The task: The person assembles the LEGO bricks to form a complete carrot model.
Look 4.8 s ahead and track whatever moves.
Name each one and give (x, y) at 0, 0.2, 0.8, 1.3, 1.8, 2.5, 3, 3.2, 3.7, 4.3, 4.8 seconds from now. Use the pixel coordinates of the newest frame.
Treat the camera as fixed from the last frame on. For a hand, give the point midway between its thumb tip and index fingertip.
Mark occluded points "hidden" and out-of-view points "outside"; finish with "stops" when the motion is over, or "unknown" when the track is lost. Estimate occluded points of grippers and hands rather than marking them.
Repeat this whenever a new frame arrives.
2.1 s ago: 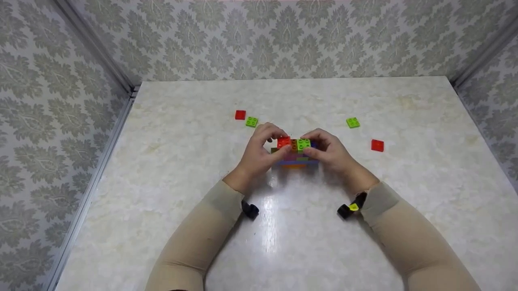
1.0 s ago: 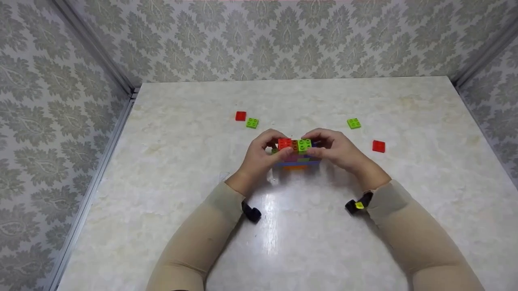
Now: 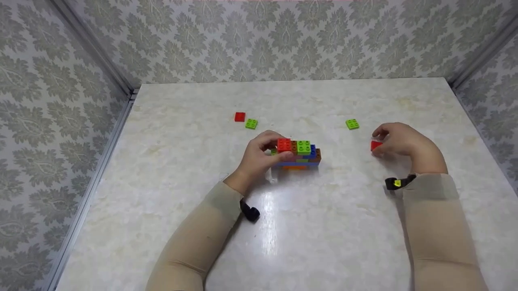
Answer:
red square LEGO plate: (376, 146) (377, 144) (357, 125) (330, 128) (315, 141) (311, 143) stops
left hand: (285, 147) (285, 147) (285, 146) (286, 146) (286, 146) (287, 146) (286, 147) (287, 146) (286, 146) (286, 146) (261, 125)
right hand: (368, 144) (369, 146) (347, 125) (321, 128) (307, 141) (302, 144) (302, 145) (303, 145) (301, 145) (301, 151) (301, 152)

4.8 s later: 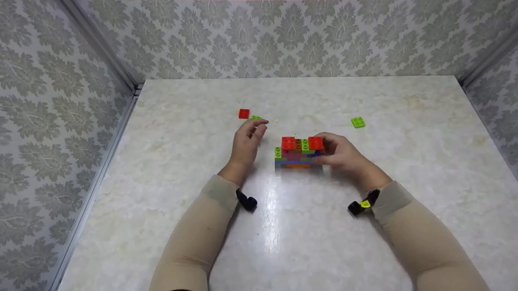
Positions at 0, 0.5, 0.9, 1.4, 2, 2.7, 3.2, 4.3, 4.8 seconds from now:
lime green square LEGO plate: (256, 118) (256, 118) (256, 121) (256, 124) (257, 126) (272, 122) (290, 127) (301, 140) (300, 141)
left hand: (265, 122) (253, 123) (254, 124) (252, 124) (256, 126) (272, 121) (290, 127) (298, 141) (298, 142)

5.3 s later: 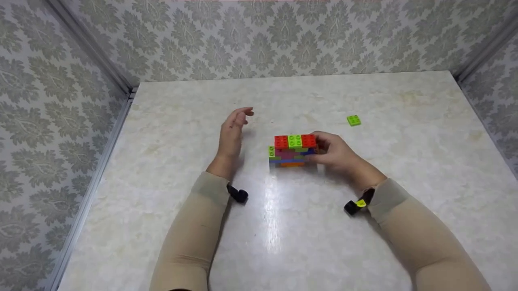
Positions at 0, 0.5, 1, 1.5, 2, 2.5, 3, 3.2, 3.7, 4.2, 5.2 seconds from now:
red square LEGO plate: (239, 114) (239, 114) (238, 120) (244, 124) (254, 125) (265, 130) (274, 140) stops
left hand: (246, 109) (235, 112) (236, 120) (243, 120) (253, 123) (266, 129) (273, 140) (274, 140) (276, 139) stops

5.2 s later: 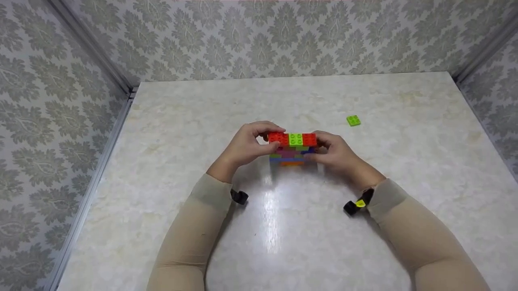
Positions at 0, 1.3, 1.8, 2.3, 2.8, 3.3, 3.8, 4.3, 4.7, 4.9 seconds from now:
lime green square LEGO plate: (353, 120) (349, 125) (348, 126) (337, 122) (322, 129) (317, 136) stops
left hand: (280, 137) (281, 149) stops
right hand: (297, 148) (339, 123) (340, 122) (328, 119) (315, 128) (309, 135) (307, 136) (306, 137) stops

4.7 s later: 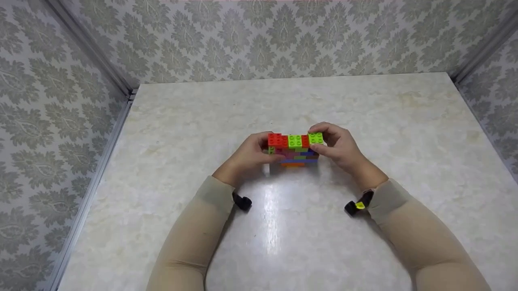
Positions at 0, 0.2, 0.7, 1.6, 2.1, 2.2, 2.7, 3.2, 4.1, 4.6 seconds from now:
multicolored LEGO carrot model: (294, 152) (294, 151) (294, 151) (293, 140) (294, 132) stops
red square LEGO plate: (306, 141) (306, 141) (306, 141) (305, 125) (306, 115) (305, 114) (303, 112) (305, 113) (304, 117) (303, 118)
lime green square LEGO plate: (295, 141) (295, 141) (295, 141) (294, 124) (294, 114) (293, 114) (291, 112) (293, 112) (292, 117) (292, 118)
red square LEGO plate: (274, 139) (274, 139) (275, 139) (274, 121) (276, 111) (275, 111) (274, 110) (276, 110) (276, 116) (275, 118)
lime green square LEGO plate: (316, 138) (316, 139) (316, 138) (313, 121) (312, 111) (311, 110) (308, 108) (309, 109) (307, 115) (307, 116)
left hand: (281, 149) (281, 149) (279, 149) (272, 141) (270, 137) stops
right hand: (304, 138) (303, 140) (301, 150) (304, 142) (307, 133) stops

